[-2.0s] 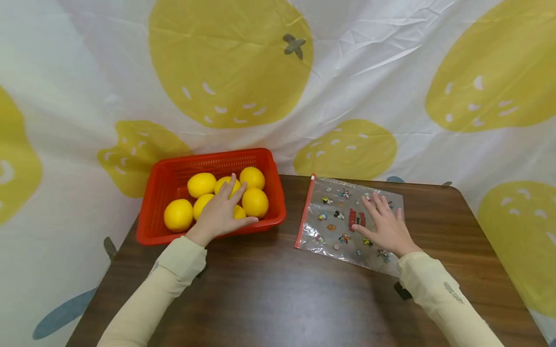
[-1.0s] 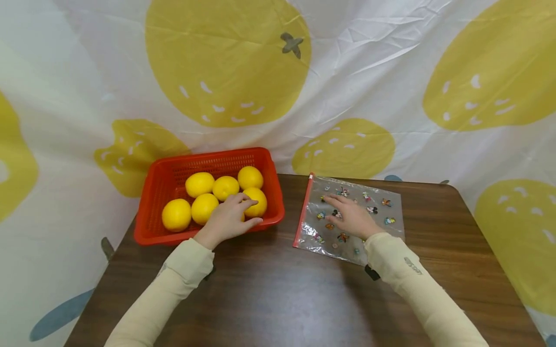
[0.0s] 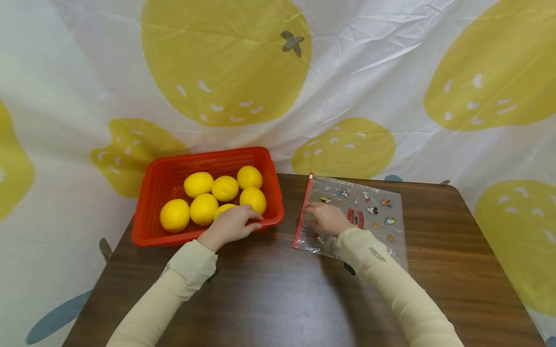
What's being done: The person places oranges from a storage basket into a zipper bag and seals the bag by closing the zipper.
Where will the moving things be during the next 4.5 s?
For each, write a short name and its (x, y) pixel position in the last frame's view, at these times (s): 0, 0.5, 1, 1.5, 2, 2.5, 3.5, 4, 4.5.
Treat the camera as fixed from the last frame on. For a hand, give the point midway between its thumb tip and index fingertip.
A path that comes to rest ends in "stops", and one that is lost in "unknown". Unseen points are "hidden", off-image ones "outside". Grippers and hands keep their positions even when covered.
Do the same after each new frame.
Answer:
right hand: (307, 215) (302, 219) (300, 220) (303, 223) (307, 223) (305, 222) (314, 212) (321, 209) (328, 205)

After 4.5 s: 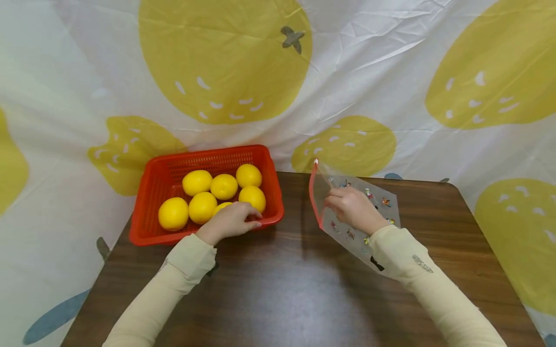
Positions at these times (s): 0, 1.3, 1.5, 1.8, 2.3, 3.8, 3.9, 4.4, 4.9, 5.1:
clear printed zipper bag with red seal: (355, 218) (353, 227) (351, 229) (349, 231) (341, 232) (347, 207) (346, 207) (346, 210) (350, 212) (350, 212)
left hand: (266, 219) (311, 188) (312, 191) (309, 195) (310, 190) (287, 188) (287, 189) (296, 194) (279, 207) (269, 216)
right hand: (328, 204) (330, 206) (328, 207) (327, 207) (330, 206) (371, 178) (371, 179) (354, 180) (344, 182) (344, 182)

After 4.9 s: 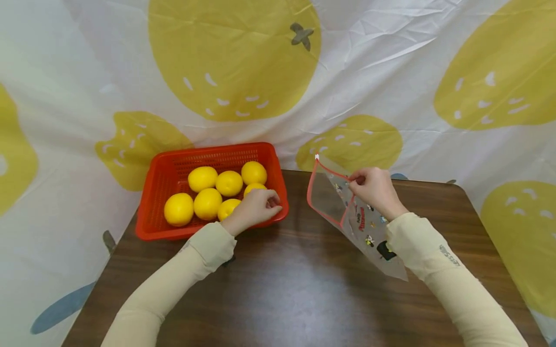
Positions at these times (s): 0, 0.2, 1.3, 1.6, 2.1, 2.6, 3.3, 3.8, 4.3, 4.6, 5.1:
yellow orange: (255, 194) (255, 194) (255, 194) (255, 194) (258, 200) (258, 199) (259, 201) (259, 200) (260, 193) (263, 190) (273, 186)
left hand: (284, 205) (273, 214) (270, 187) (270, 187) (270, 194) (271, 195) (270, 195) (270, 195) (269, 188) (270, 185) (280, 182)

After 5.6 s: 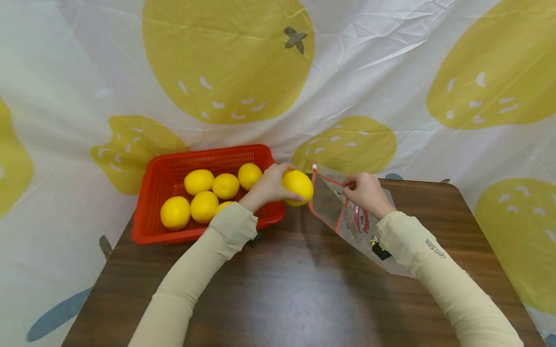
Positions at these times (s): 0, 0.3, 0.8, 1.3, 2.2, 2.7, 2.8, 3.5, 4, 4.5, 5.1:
clear printed zipper bag with red seal: (356, 216) (356, 216) (353, 214) (352, 214) (354, 213) (356, 210) (355, 209) (358, 204) (356, 201) (355, 206) (346, 202)
yellow orange: (297, 188) (309, 191) (314, 196) (311, 200) (323, 213) (329, 216) (327, 216) (329, 211) (327, 206) (327, 208) (352, 202)
left hand: (301, 183) (313, 186) (317, 190) (316, 195) (316, 197) (296, 186) (295, 188) (298, 198) (302, 209) (300, 203) (292, 183)
right hand: (344, 187) (343, 187) (343, 185) (344, 182) (343, 182) (345, 179) (345, 178) (347, 173) (349, 167) (356, 169) (364, 169)

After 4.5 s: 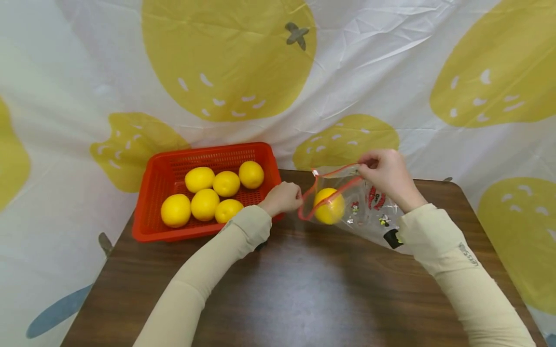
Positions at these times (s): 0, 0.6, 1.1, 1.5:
clear printed zipper bag with red seal: (356, 204) (347, 201) stops
yellow orange: (328, 206) (353, 201) (354, 201) (356, 204)
left hand: (301, 201) (293, 181) (286, 178) (256, 181)

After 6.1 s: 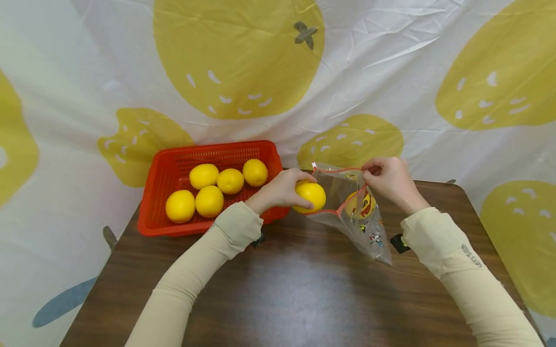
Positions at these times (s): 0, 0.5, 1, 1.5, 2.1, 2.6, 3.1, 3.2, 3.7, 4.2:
yellow orange: (308, 197) (311, 199) (332, 219) (379, 231) stops
left hand: (316, 193) (318, 196) (314, 188) (273, 180) (227, 184) (224, 192) (225, 195) stops

